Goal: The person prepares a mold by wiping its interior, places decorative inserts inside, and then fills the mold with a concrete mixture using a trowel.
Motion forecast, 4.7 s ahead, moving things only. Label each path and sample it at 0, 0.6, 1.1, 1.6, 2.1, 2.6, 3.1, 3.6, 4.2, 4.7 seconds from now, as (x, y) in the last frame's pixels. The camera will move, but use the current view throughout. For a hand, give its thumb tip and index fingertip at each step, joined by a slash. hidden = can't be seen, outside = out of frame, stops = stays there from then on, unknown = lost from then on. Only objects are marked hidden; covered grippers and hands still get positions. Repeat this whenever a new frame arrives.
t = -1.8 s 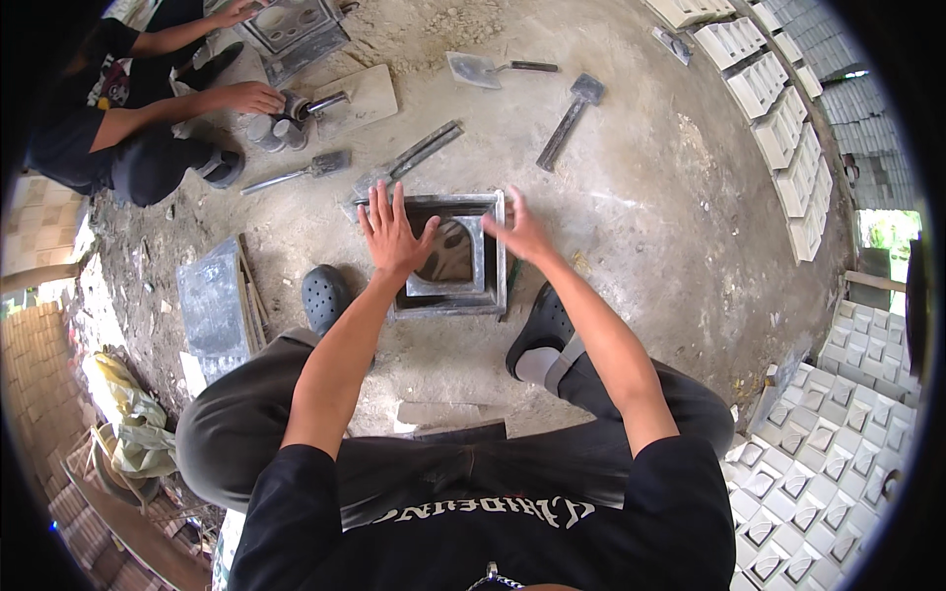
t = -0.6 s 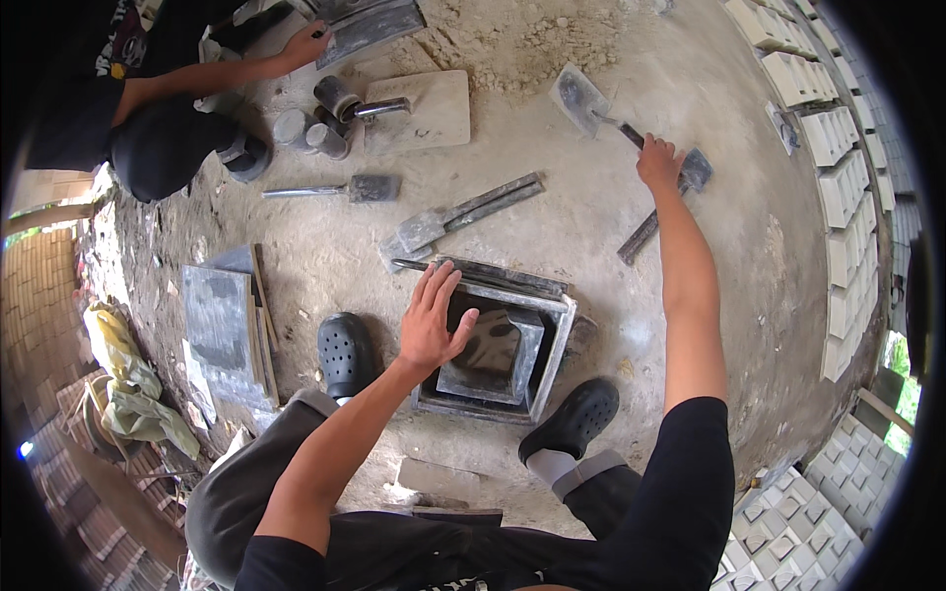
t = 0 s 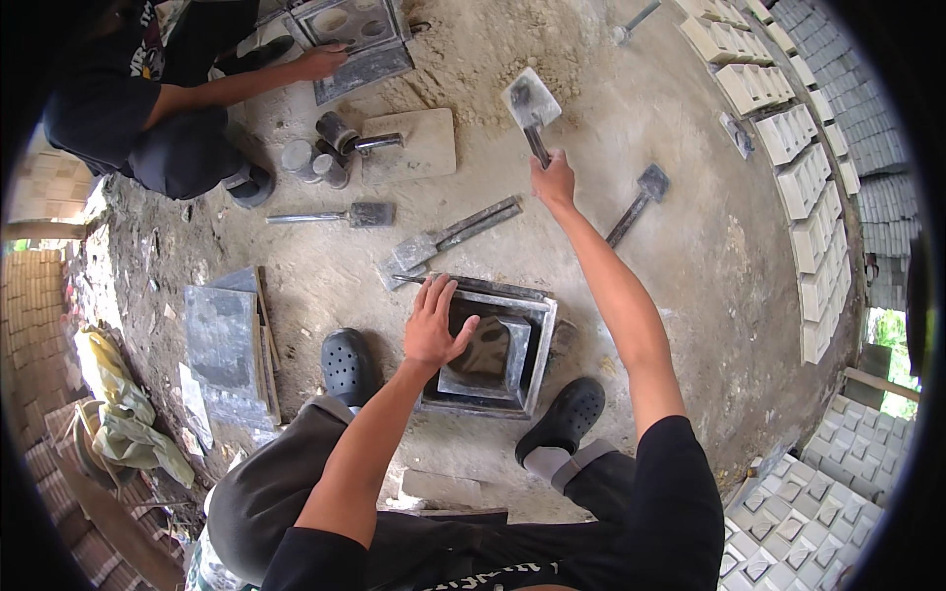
square-bladed metal trowel with dark handle: (532, 112) (517, 140) (530, 109) (524, 96) (512, 104) (530, 95) (498, 103) (494, 46) (484, 84) (491, 107)
right hand: (533, 158)/(545, 157) (523, 152)/(520, 157) (525, 131)/(533, 125) (525, 135)/(534, 121) (523, 116)/(528, 120) (542, 144)/(535, 124) (528, 143)/(520, 127) (527, 61)/(523, 60) (513, 95)/(514, 95) (510, 137)/(517, 128)

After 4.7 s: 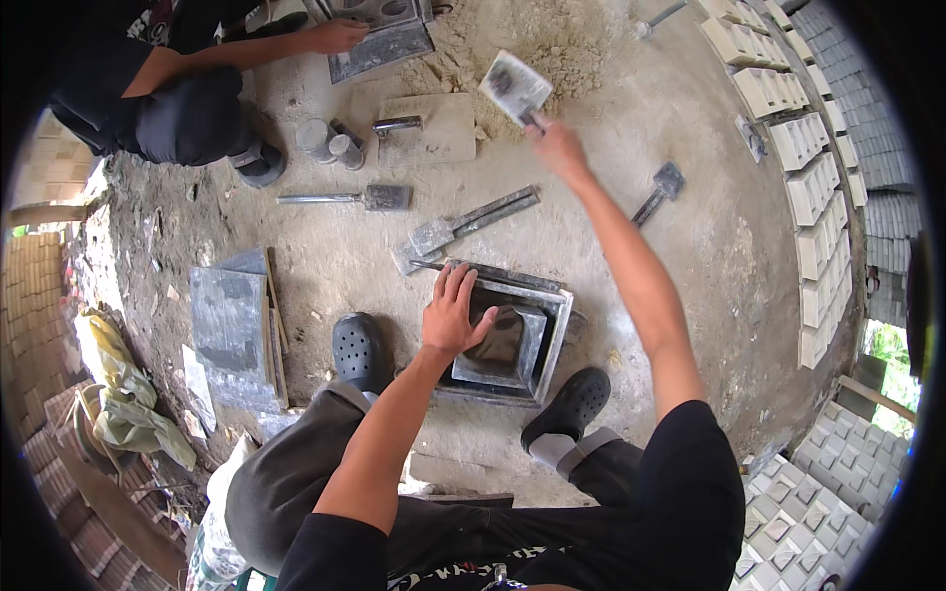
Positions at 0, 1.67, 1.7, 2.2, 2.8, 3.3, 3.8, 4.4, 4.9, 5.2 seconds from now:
square-bladed metal trowel with dark handle: (520, 96) (563, 113) (564, 111) (546, 140) (555, 98) (548, 99) (527, 99) (548, 156) (541, 136) (571, 158)
right hand: (536, 127)/(542, 118) (559, 156)/(566, 137) (563, 154)/(572, 135) (551, 149)/(548, 157) (554, 148)/(556, 132) (545, 150)/(548, 131) (530, 154)/(531, 131) (562, 168)/(559, 164) (546, 145)/(545, 142) (593, 192)/(594, 179)

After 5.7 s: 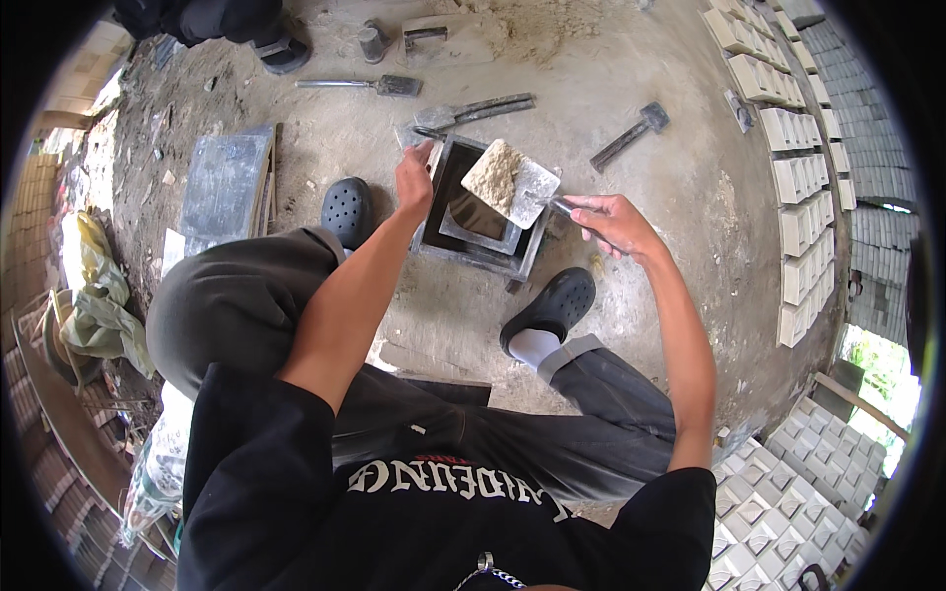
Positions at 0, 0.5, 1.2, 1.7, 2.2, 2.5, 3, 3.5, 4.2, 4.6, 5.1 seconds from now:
square-bladed metal trowel with dark handle: (531, 191) (503, 202) (496, 202) (489, 210) (491, 218) (498, 222) (494, 218) (505, 228) (532, 236) (543, 233) (556, 152)
left hand: (406, 146)/(428, 142) (419, 160)/(438, 157) (422, 166)/(437, 163) (402, 197)/(423, 195) (406, 199)/(423, 197) (440, 237)/(432, 208) (407, 242)/(452, 219) (395, 236)/(442, 221) (474, 253)/(454, 217) (480, 281)/(479, 234) (463, 209)/(449, 163)
right hand: (575, 214)/(568, 200) (537, 217)/(533, 205) (532, 214)/(527, 202) (530, 220)/(523, 207) (532, 227)/(526, 214) (545, 236)/(534, 219) (548, 236)/(533, 217) (562, 248)/(545, 233) (586, 266)/(573, 249) (598, 265)/(585, 250) (601, 187)/(595, 172)

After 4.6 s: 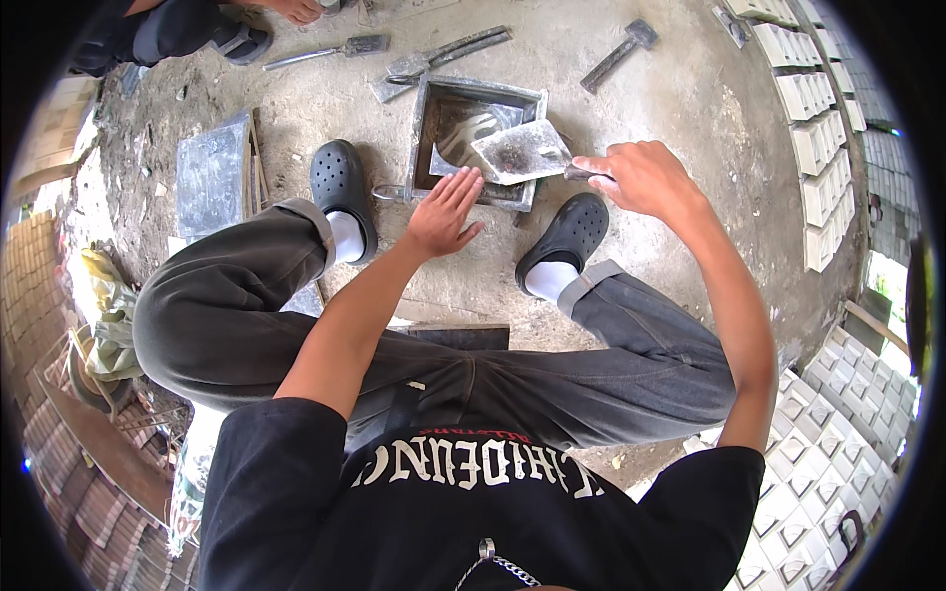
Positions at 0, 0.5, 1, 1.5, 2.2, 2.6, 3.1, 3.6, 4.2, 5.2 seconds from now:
square-bladed metal trowel with dark handle: (537, 157) (536, 73) (507, 6) outside (526, 135) (527, 134) (542, 131) (550, 139) (568, 139) (551, 122)
left hand: (483, 220)/(474, 172) (453, 150)/(429, 106) (452, 152)/(420, 111) (448, 148)/(418, 107) (484, 40)/(500, 61) (503, 64)/(509, 88) (499, 64)/(508, 87) (466, 105)/(463, 103) (483, 104)/(479, 120) (461, 131)/(480, 117)
right hand: (602, 183)/(585, 169) (591, 100)/(582, 88) (512, 14)/(516, 16) (528, 6)/(528, 9) (572, 155)/(564, 153) (564, 147)/(557, 151) (575, 136)/(567, 151) (594, 147)/(585, 152) (615, 153)/(606, 154) (614, 133)/(604, 131)

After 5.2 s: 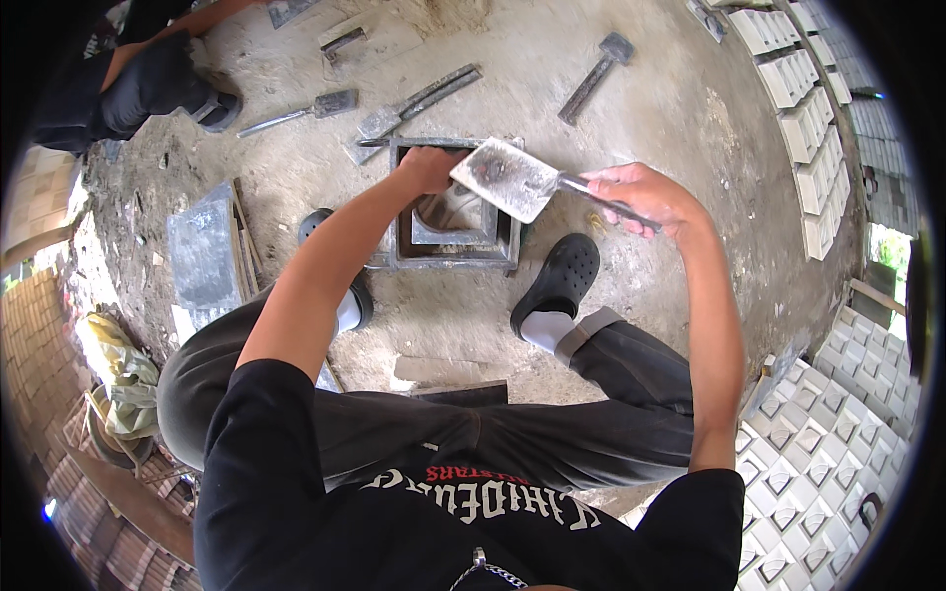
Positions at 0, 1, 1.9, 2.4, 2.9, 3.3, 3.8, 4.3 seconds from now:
square-bladed metal trowel with dark handle: (531, 182) (452, 25) (570, 181) (567, 211) (562, 238) (564, 242) (570, 188) (482, 20)
left hand: (445, 183)/(463, 165) (447, 191)/(451, 151) (478, 192)/(474, 153) (500, 221)/(497, 177) (485, 246)/(498, 206) (495, 276)/(501, 237) (485, 271)/(493, 219) (452, 240)/(434, 186)
right hand: (596, 189)/(587, 182) (458, 33)/(461, 45) (621, 208)/(614, 187) (611, 227)/(603, 208) (600, 248)/(600, 236) (607, 254)/(606, 244) (618, 188)/(615, 181) (491, 30)/(494, 43)

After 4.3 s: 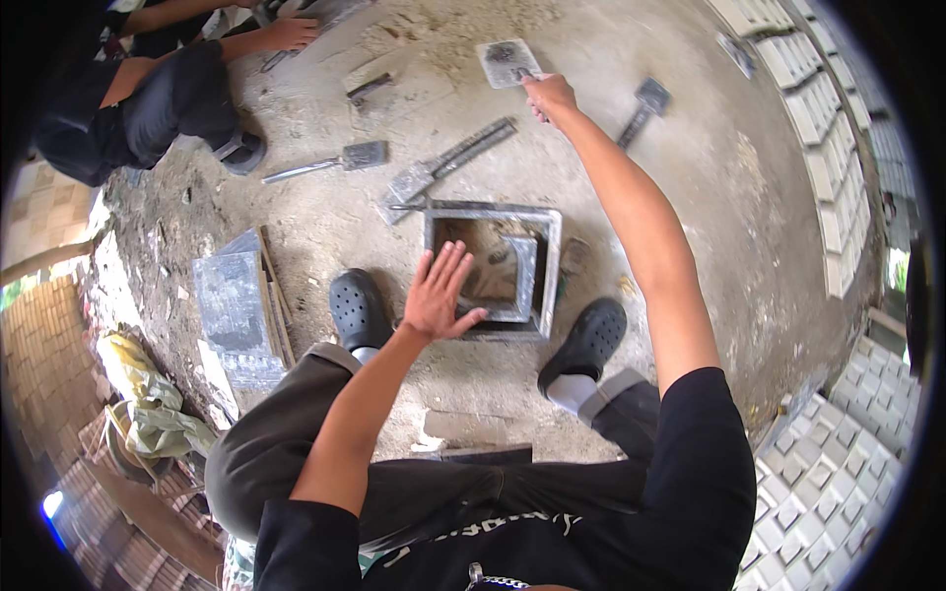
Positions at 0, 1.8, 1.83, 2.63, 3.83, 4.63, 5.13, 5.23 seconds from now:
square-bladed metal trowel with dark handle: (513, 66) (563, 292) (564, 293) (561, 299) (574, 293) (560, 300) (506, 286) (507, 286)
left hand: (482, 311)/(465, 254) (446, 320)/(496, 312) (447, 319)/(498, 311) (448, 317)/(503, 305) (527, 345)/(507, 319) (469, 322)/(478, 318) (415, 303)/(409, 307) (404, 292)/(403, 291)
right hand: (523, 79)/(526, 93) (618, 314)/(609, 294) (618, 316)/(608, 296) (617, 319)/(603, 301) (631, 314)/(617, 293) (619, 320)/(604, 300) (553, 285)/(552, 274) (544, 274)/(548, 278)

